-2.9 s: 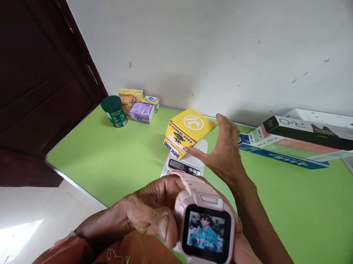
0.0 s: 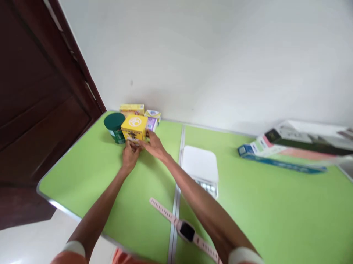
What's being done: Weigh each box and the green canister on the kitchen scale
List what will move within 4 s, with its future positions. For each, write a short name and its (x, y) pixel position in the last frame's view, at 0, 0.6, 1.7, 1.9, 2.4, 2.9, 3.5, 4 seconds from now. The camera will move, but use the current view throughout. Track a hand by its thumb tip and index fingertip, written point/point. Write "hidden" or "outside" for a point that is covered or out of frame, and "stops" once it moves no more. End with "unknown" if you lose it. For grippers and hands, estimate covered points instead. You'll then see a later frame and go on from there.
pink smartwatch: (187, 232) (182, 234) hidden hidden hidden (162, 241) stops
black and white slim box: (306, 139) (306, 139) (294, 135) (296, 137) (298, 137) (200, 164) (200, 166) (203, 169)
left hand: (140, 149)/(133, 148) (181, 244)/(185, 224) (231, 215)/(258, 205) (286, 159)/(277, 126) (285, 143)/(267, 133) (189, 169)/(185, 157) (168, 152)/(169, 148) (194, 173)/(172, 158)
right hand: (138, 141)/(142, 132) (236, 173)/(229, 166) outside/(350, 131) outside/(350, 133) outside (225, 174)/(223, 163) (245, 177)/(228, 172) (231, 180)/(225, 170)

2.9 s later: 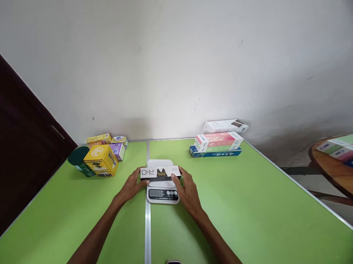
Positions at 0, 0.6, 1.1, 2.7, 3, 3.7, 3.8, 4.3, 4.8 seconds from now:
black and white slim box: (161, 173) (163, 175) (162, 176) (84, 183) stops
pink toothpaste box: (219, 139) (219, 139) (219, 139) (219, 139) (219, 139) (203, 137) (186, 146) (160, 171) (160, 172)
left hand: (150, 180)/(148, 171) (132, 170)/(137, 166) (149, 182)/(139, 175) unknown
right hand: (174, 175)/(176, 167) (189, 173)/(184, 173) (176, 179)/(179, 172) (183, 166)/(183, 155) (251, 138)/(247, 138) (231, 143)/(227, 137) (214, 155)/(212, 146) (187, 180)/(185, 173) (198, 178)/(193, 175)

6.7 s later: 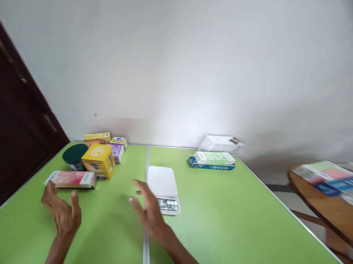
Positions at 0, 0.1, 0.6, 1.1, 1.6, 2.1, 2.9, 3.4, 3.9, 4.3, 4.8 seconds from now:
light green toothpaste box: (215, 157) (215, 157) (216, 157) (207, 158) (159, 175) (160, 175) (141, 183) (65, 179) (69, 177) stops
left hand: (77, 190)/(50, 179) (100, 194)/(79, 177) (211, 162)/(194, 155) (200, 158)/(187, 150) (145, 184)/(140, 173) (130, 181)/(131, 175) (124, 193)/(112, 178) unknown
right hand: (131, 197)/(132, 179) (164, 186)/(164, 173) (244, 153)/(233, 156) (235, 165)/(225, 162) (181, 186)/(178, 177) (193, 181)/(187, 180) (161, 200)/(163, 184) (77, 188)/(91, 172) (116, 199)/(119, 175) (248, 160)/(244, 161) (232, 169)/(231, 167)

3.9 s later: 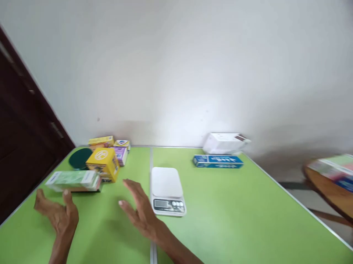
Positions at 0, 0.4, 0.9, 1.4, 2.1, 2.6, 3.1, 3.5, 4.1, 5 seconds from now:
blue toothpaste box: (218, 161) (218, 161) (216, 166) (173, 173) (167, 178) (167, 178) (161, 185) (78, 180) (71, 174) (71, 174)
left hand: (73, 188)/(42, 186) (185, 171)/(174, 159) (207, 160)/(194, 157) (156, 173)/(145, 166) (134, 178)/(134, 173) (135, 180)/(131, 172) (132, 196)/(125, 182) (44, 184)/(41, 182) (50, 184)/(26, 182) (189, 175)/(181, 161)
right hand: (121, 200)/(123, 177) (257, 158)/(254, 159) (241, 168)/(240, 166) (199, 179)/(199, 171) (201, 181)/(197, 178) (203, 183)/(197, 177) (184, 196)/(186, 182) (86, 203)/(103, 177) (98, 202)/(107, 177) (268, 148)/(243, 143)

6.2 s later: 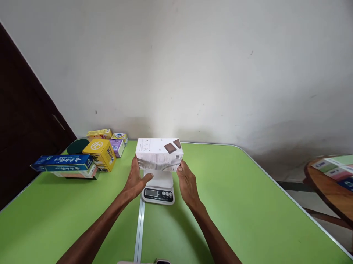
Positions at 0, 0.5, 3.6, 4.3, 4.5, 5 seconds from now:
blue toothpaste box: (62, 162) (62, 162) (69, 162) (142, 167) (155, 169) (156, 170)
white box with brown squares: (159, 154) (157, 163) (55, 188) stops
left hand: (151, 173)/(141, 153) (142, 183)/(134, 160) unknown
right hand: (178, 166)/(171, 156) (184, 174)/(177, 167) (72, 171)/(91, 157) (163, 180)/(172, 165) (178, 178)/(182, 167) (194, 180)/(192, 176)

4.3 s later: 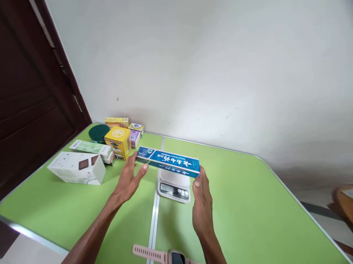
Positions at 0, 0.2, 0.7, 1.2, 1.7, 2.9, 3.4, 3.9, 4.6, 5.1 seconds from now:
light green toothpaste box: (91, 148) (91, 148) (91, 148) (91, 148) (91, 148) (91, 148) (91, 148) (91, 147) (170, 160) (180, 166)
blue toothpaste box: (168, 161) (179, 166) (177, 166) (177, 166) (183, 165) (230, 152) stops
left hand: (145, 162)/(138, 151) (160, 167)/(152, 156) (147, 164)/(144, 157) (141, 163)/(139, 156) (166, 166)/(156, 154) (229, 169)/(200, 146) (87, 136)/(75, 134) (83, 135)/(78, 148) (157, 161)/(151, 152) (154, 163)/(149, 155)
right hand: (195, 179)/(200, 165) (207, 179)/(207, 169) (218, 183)/(212, 178) (222, 184)/(215, 178) (216, 178)/(212, 168) (245, 164)/(244, 151) (128, 169)/(132, 158) (101, 156)/(109, 147) (197, 172)/(192, 161) unknown

